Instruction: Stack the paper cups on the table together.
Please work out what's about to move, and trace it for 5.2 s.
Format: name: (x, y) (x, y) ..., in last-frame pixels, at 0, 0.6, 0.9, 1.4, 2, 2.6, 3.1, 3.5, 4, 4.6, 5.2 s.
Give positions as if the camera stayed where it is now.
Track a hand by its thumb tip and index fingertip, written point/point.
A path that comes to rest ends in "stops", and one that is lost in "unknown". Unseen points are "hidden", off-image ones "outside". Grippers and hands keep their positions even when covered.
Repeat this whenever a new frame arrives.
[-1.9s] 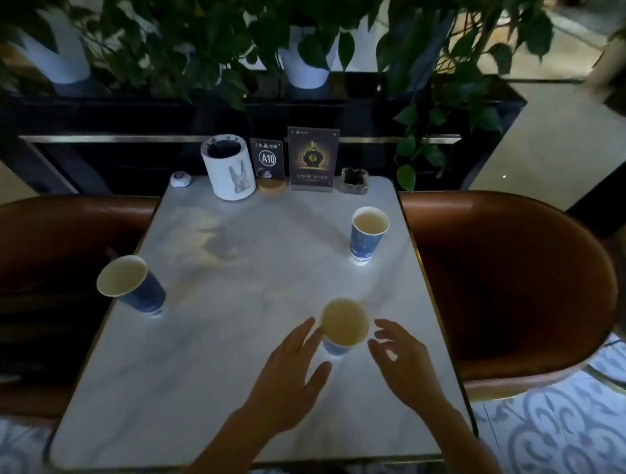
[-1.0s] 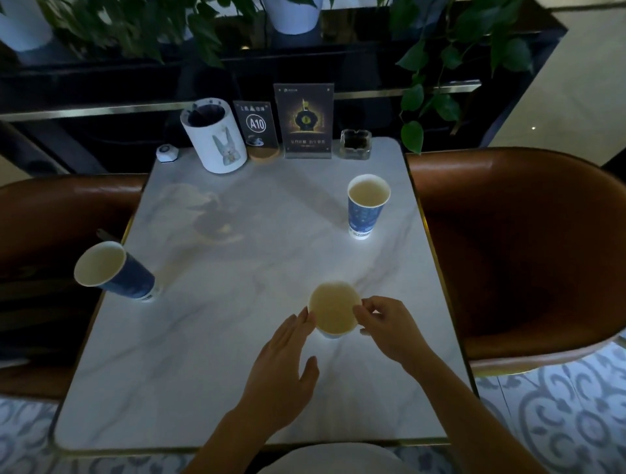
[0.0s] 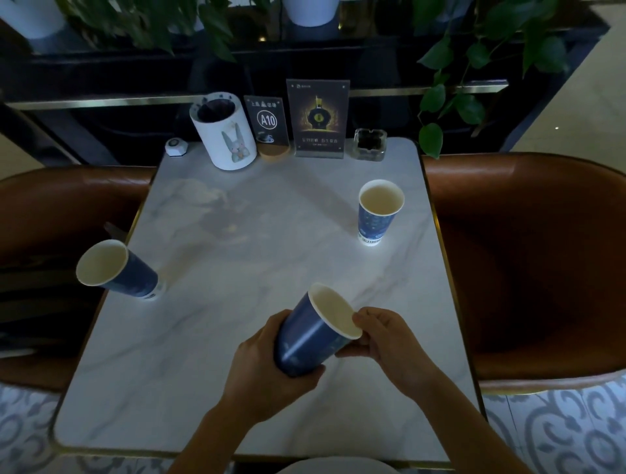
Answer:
blue paper cup: (315, 330) (305, 320) (296, 320) (294, 327) (287, 346) (295, 357) (300, 361) (303, 355) (286, 365) (172, 380) (31, 417)
blue paper cup: (378, 211) (378, 211) (374, 209) (363, 224) (358, 262) (351, 287) (341, 301) (322, 303) (309, 314) (179, 329) (63, 364)
left hand: (327, 380)/(306, 316) (319, 364)/(293, 317) (316, 361)/(287, 327) (316, 366)/(285, 331) (306, 372)/(282, 344) (307, 381)/(290, 347) (312, 381)/(299, 348) (314, 375)/(303, 351) (303, 382)/(289, 357) (204, 401)/(186, 379) (59, 435)/(73, 407)
right hand: (352, 316)/(341, 325) (371, 219)/(374, 201) (378, 229)/(372, 215) (369, 220)/(374, 218) (397, 242)/(395, 265) (381, 251)/(374, 274) (357, 268)/(360, 295) (332, 298)/(346, 325) (307, 323)/(327, 345) (173, 339)/(190, 350) (72, 298)/(68, 305)

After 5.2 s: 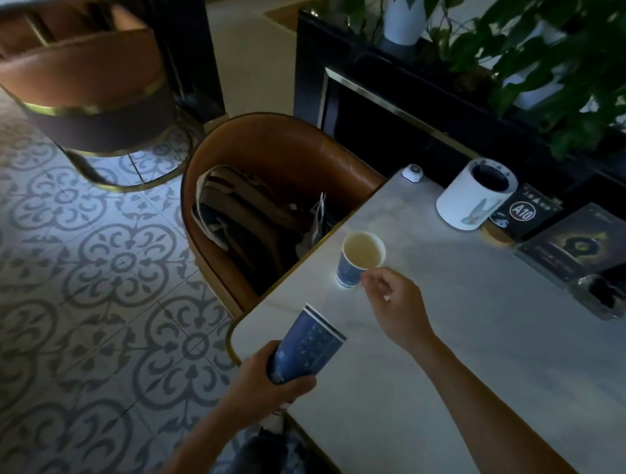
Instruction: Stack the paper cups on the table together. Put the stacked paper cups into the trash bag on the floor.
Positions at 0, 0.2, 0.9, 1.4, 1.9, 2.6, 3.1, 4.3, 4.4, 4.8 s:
blue paper cup: (303, 352) (286, 342) (258, 326) (274, 324) (275, 325) (304, 340) (321, 402) outside outside outside
blue paper cup: (326, 322) (307, 312) (277, 297) (296, 300) (301, 303) (324, 309) (348, 364) outside outside outside
blue paper cup: (358, 259) (356, 259) (351, 266) (339, 273) (336, 285) (333, 305) (358, 356) outside outside outside
left hand: (314, 383)/(297, 351) (292, 370)/(280, 342) (260, 350)/(251, 327) (275, 348)/(266, 322) (272, 347)/(270, 315) (303, 360)/(300, 345) (331, 434)/(328, 397) outside outside outside
right hand: (366, 280)/(364, 285) (350, 264)/(352, 253) (350, 264)/(354, 263) (352, 264)/(350, 263) (348, 257)/(351, 280) (323, 303)/(329, 322) (351, 363)/(362, 398) outside outside outside

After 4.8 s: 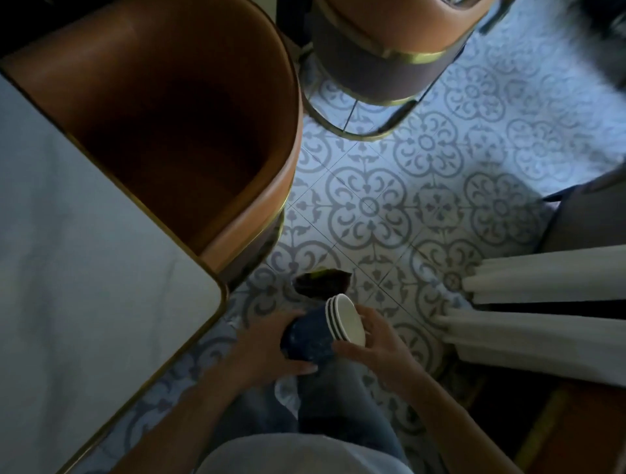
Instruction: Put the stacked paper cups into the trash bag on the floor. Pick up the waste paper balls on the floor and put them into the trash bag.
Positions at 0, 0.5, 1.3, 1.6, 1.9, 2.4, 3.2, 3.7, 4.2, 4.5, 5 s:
blue paper cup: (313, 333) (348, 273) (321, 283) (319, 287) (312, 284) (312, 284) (312, 284) hidden hidden hidden hidden
blue paper cup: (347, 321) (355, 268) (314, 283) (315, 286) (306, 284) (306, 284) (306, 284) hidden hidden hidden hidden
crumpled white paper ball: hidden (199, 393) (199, 393) (199, 393) (199, 393) (199, 393) (199, 393) (199, 393) (206, 392) (193, 402) (195, 409)
left hand: (317, 364)/(310, 316) (348, 289)/(341, 273) (306, 285)/(308, 279) (306, 290)/(309, 286) (297, 289)/(299, 286) (263, 343)/(267, 342) (172, 458)/(171, 456) (200, 405)/(192, 401) (196, 399)/(195, 397) (178, 406)/(190, 393) (178, 411)/(192, 393)
right hand: (332, 347)/(343, 310) (347, 285)/(358, 251) (326, 292)/(325, 270) (322, 295)/(322, 277) (328, 293)/(325, 284) (315, 310)/(311, 301) (230, 384)/(225, 372) (209, 397)/(200, 390) (206, 397)/(204, 393) (198, 406)/(191, 401) (200, 416)/(191, 405)

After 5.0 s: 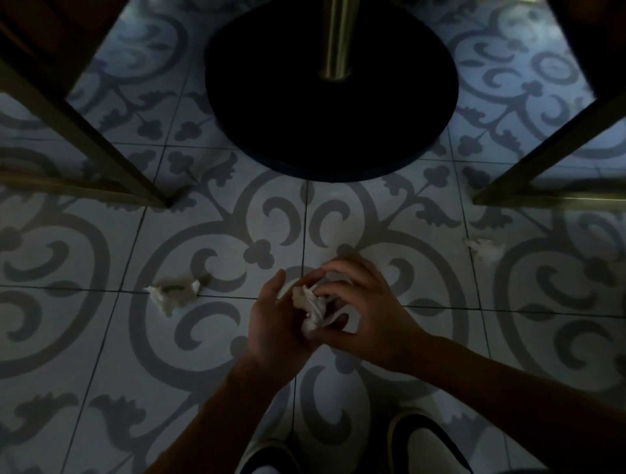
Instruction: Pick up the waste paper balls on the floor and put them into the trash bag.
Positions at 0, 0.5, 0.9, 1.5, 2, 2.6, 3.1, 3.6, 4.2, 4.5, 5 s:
crumpled white paper ball: (310, 307) (318, 321) (330, 332) (330, 333) (329, 333) (332, 324) (330, 337) (302, 338) (208, 366) (177, 392) (136, 445)
crumpled white paper ball: (485, 249) (485, 249) (485, 249) (478, 257) (461, 256) (369, 281) (327, 314) (296, 315) (192, 354) (156, 380) (112, 436)
crumpled white paper ball: (172, 295) (172, 295) (172, 295) (172, 295) (172, 295) (172, 295) (172, 295) (172, 295) (172, 295) (172, 295) (200, 324)
left hand: (284, 271)/(331, 271) (319, 285)/(342, 292) (339, 294)/(352, 302) (339, 296)/(355, 301) (338, 295)/(353, 301) (320, 288)/(349, 292) (311, 286)/(349, 290) (291, 292)/(311, 291) (191, 326)/(198, 320) (154, 350)/(161, 345) (106, 397)/(113, 394)
right hand: (313, 330)/(316, 289) (347, 299)/(342, 292) (464, 264)/(473, 232) (479, 268)/(470, 248) (462, 255)/(451, 248) (364, 279)/(355, 272) (335, 338)/(329, 329) (318, 345)/(301, 314) (236, 310)/(222, 291) (183, 317)/(142, 286) (210, 322)/(195, 330)

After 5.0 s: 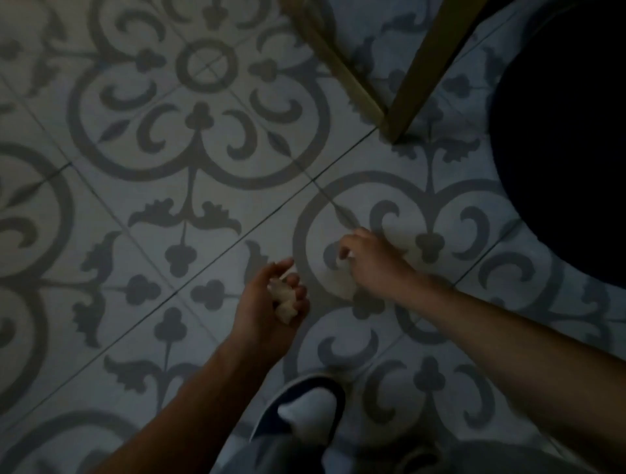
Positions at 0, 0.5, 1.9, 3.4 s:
crumpled white paper ball: (286, 309) outside hidden hidden
crumpled white paper ball: (281, 291) outside hidden hidden
crumpled white paper ball: (349, 254) (352, 398) hidden hidden
left hand: (290, 261)/(294, 263) (134, 413)/(169, 409) unknown
right hand: (360, 261)/(346, 256) (331, 380)/(317, 387) unknown

